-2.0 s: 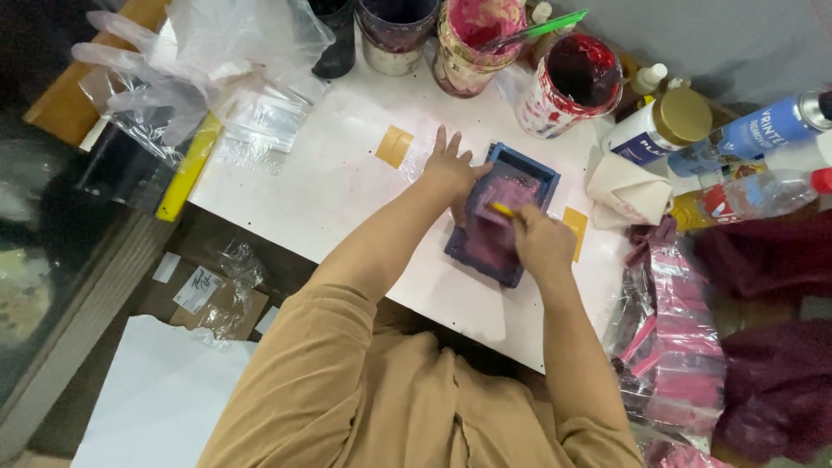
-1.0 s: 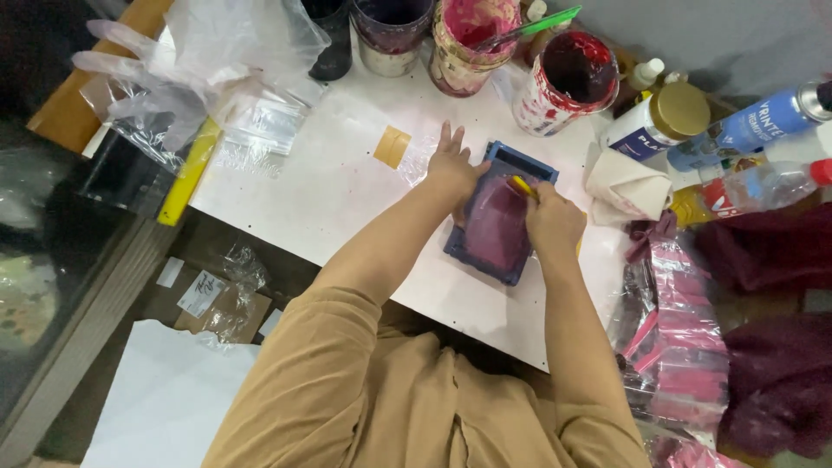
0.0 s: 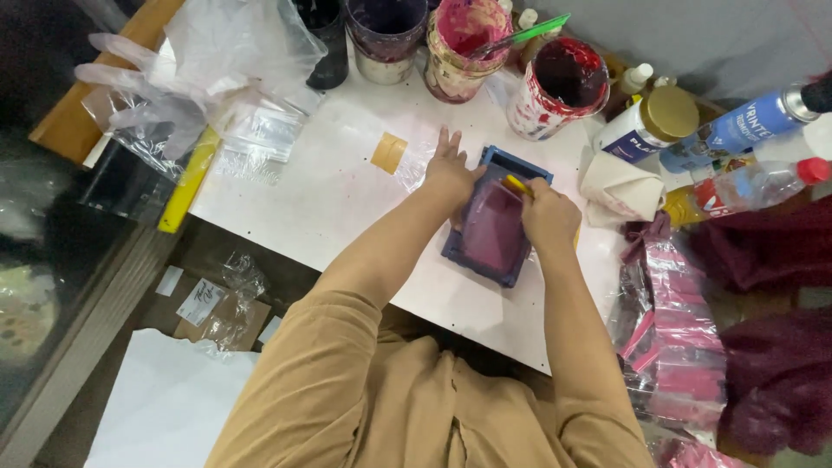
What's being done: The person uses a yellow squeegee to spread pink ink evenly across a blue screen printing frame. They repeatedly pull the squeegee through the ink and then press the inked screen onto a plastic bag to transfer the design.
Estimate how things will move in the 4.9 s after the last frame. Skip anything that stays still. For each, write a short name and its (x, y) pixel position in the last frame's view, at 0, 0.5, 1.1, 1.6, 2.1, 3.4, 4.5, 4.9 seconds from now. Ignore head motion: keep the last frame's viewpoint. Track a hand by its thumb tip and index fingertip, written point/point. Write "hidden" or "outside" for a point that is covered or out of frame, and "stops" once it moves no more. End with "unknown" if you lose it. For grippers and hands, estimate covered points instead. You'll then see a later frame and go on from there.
yellow squeegee: (517, 186) (503, 202) (508, 210) (495, 203) (503, 219) (485, 256) stops
left hand: (446, 215)/(485, 169) (445, 215)/(484, 168) (446, 215)/(486, 170) (447, 211)/(487, 171) (449, 210)/(487, 171) (455, 189)/(456, 167) stops
right hand: (527, 196)/(528, 190) (507, 203)/(510, 208) (519, 220)/(519, 218) (507, 210)/(505, 208) (514, 228)/(516, 226) (490, 270)/(495, 261) (512, 250)/(526, 239) (509, 251)/(525, 238)

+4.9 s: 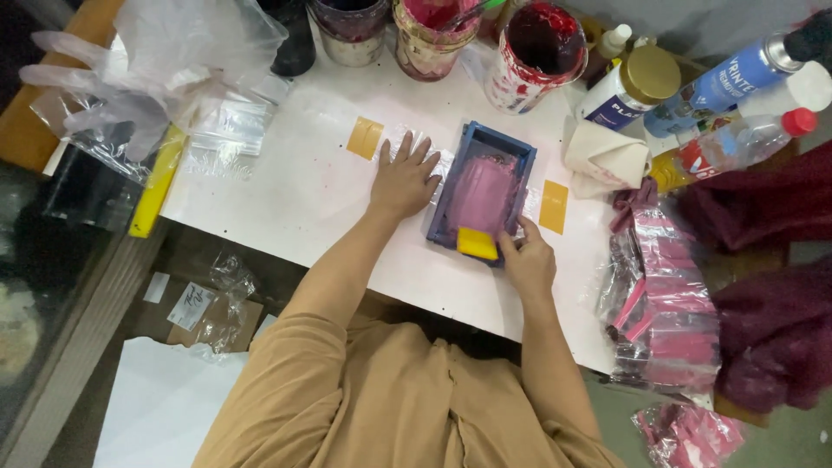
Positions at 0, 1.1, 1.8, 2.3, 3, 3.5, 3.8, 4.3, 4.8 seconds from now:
blue screen printing frame: (482, 194) (486, 191) (488, 190) (490, 189) (492, 189) (572, 225) (587, 247) (594, 254) (613, 257)
yellow squeegee: (477, 243) (483, 244) (485, 245) (487, 244) (489, 246) (562, 277) (579, 300) (586, 310) (603, 316)
left hand: (441, 179)/(439, 156) (440, 178)/(439, 156) (440, 178)/(439, 156) (441, 179)/(440, 156) (441, 179)/(439, 157) (437, 174)/(439, 154) (462, 208)/(470, 185) (516, 243)/(513, 241) (536, 213)/(531, 216)
right hand: (500, 234)/(516, 220) (508, 234)/(519, 220) (508, 235)/(518, 220) (510, 234)/(519, 220) (511, 235)/(519, 222) (584, 274)/(591, 260) (604, 297)/(612, 281) (615, 309)/(624, 291) (628, 311)/(639, 291)

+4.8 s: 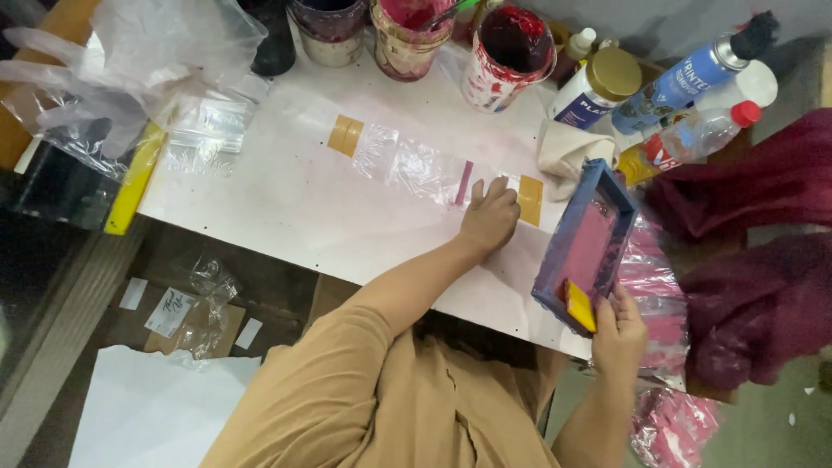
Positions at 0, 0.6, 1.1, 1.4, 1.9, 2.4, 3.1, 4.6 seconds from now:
blue screen printing frame: (586, 247) (620, 244) (490, 196) (478, 195) (481, 195) (468, 190) (481, 198) (481, 195)
yellow squeegee: (580, 306) (603, 306) (493, 244) (480, 239) (480, 238) (468, 229) (484, 237) (490, 234)
strip of clear plastic bags: (435, 173) (482, 196) (445, 187) (434, 176) (434, 176) (434, 176) (434, 176) (536, 205)
left hand: (514, 210)/(510, 213) (484, 200)/(473, 167) (438, 196)/(441, 174) (444, 199)/(445, 183) (451, 205)/(448, 184) (440, 193)/(435, 176) (445, 213)/(448, 188) (441, 198)/(446, 176)
right hand: (603, 300)/(612, 280) (630, 303)/(641, 284) (517, 236)/(529, 220) (505, 232)/(515, 215) (504, 235)/(516, 219) (492, 230)/(502, 214) (504, 234)/(515, 215) (546, 238)/(546, 223)

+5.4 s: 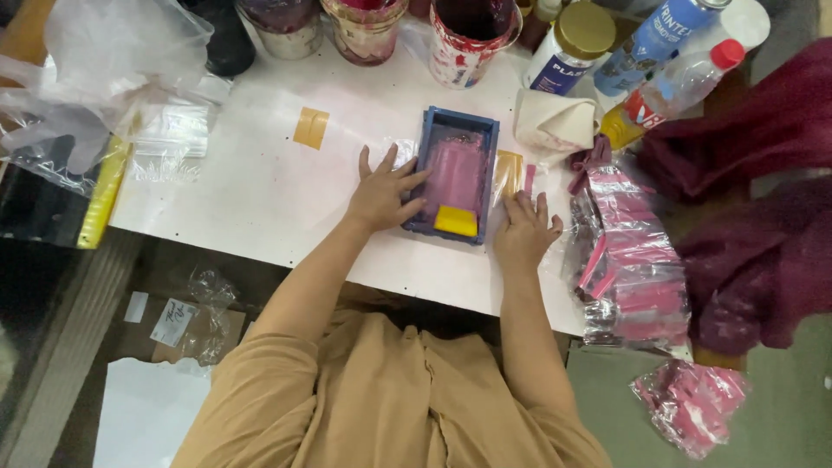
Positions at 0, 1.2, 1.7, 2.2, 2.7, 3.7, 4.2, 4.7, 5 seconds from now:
blue screen printing frame: (451, 175) (442, 167) (439, 163) (445, 165) stops
left hand: (427, 203)/(430, 174) (408, 187)/(417, 160) (405, 178)/(411, 154) (412, 181)/(418, 156) (412, 181)/(417, 154) (407, 171)/(405, 150) (405, 186)/(410, 166) (395, 182)/(400, 164) (400, 182)/(403, 160)
right hand: (511, 212)/(503, 202) (508, 211)/(503, 198) (508, 210)/(503, 198) (507, 213)/(502, 200) (507, 212)/(503, 199) (512, 211)/(508, 198) (511, 213)/(506, 203) (514, 214)/(510, 201) (492, 211)/(501, 198)

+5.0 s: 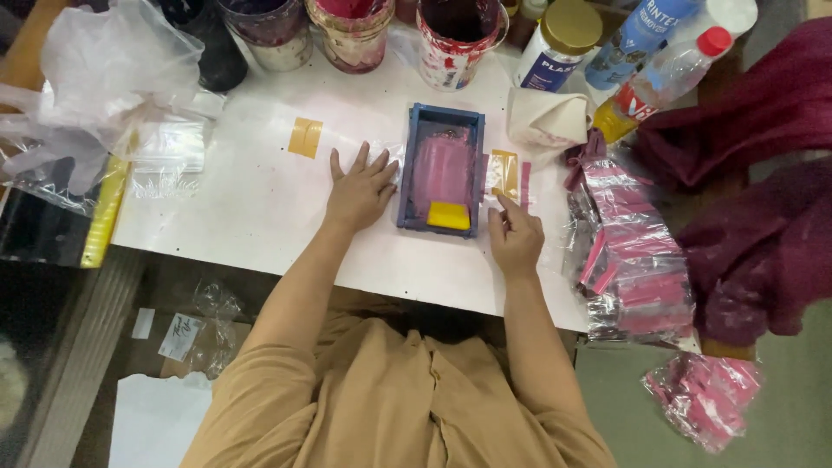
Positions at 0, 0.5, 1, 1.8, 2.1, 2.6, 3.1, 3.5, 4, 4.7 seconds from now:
yellow squeegee: (449, 216) (449, 216) (449, 216) (449, 216) (449, 216) (449, 216) (433, 209) (432, 212) (438, 216) (438, 216)
left hand: (394, 186)/(397, 164) (395, 190)/(399, 170) (393, 190)/(398, 169) (418, 181)/(404, 148) (411, 185)/(403, 150) (408, 178)/(400, 146) (422, 217)/(401, 158) (409, 226)/(404, 158) (417, 221)/(407, 159) (412, 178)/(405, 160)
right hand: (488, 210)/(496, 197) (466, 217)/(481, 205) (467, 205)/(481, 195) (501, 208)/(490, 198) (498, 206)/(489, 199) (501, 208)/(495, 190) (433, 228)/(440, 211) (444, 232)/(442, 220) (498, 192)/(492, 181) (501, 208)/(493, 209)

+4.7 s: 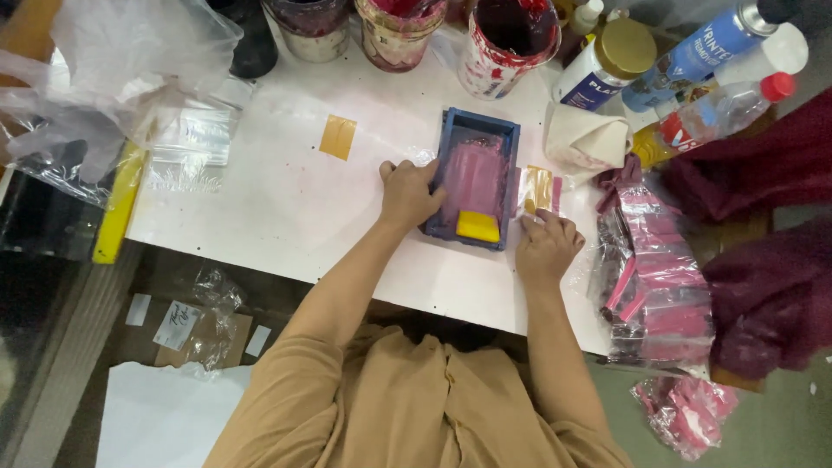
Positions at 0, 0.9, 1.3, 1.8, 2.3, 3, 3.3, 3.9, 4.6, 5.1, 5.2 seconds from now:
yellow squeegee: (478, 226) (478, 226) (478, 226) (477, 237) (473, 231) (470, 213) (489, 182) (479, 192) hidden hidden hidden
left hand: (446, 187)/(439, 166) (447, 191)/(439, 170) (447, 189)/(437, 169) (442, 244)/(442, 167) (439, 247)/(448, 170) (428, 237)/(448, 173) (428, 239)/(447, 175) (431, 230)/(448, 173) (431, 237)/(448, 175) (437, 232)/(449, 177) (435, 231)/(446, 180)
right hand: (531, 223)/(522, 223) (537, 225)/(524, 223) (544, 232)/(534, 218) (474, 250)/(484, 229) (475, 241)/(477, 235) (480, 219)/(479, 225) (493, 192)/(492, 180) (469, 201)/(475, 191) (508, 159)/(514, 154) (498, 162)/(505, 149) (470, 167)/(479, 155)

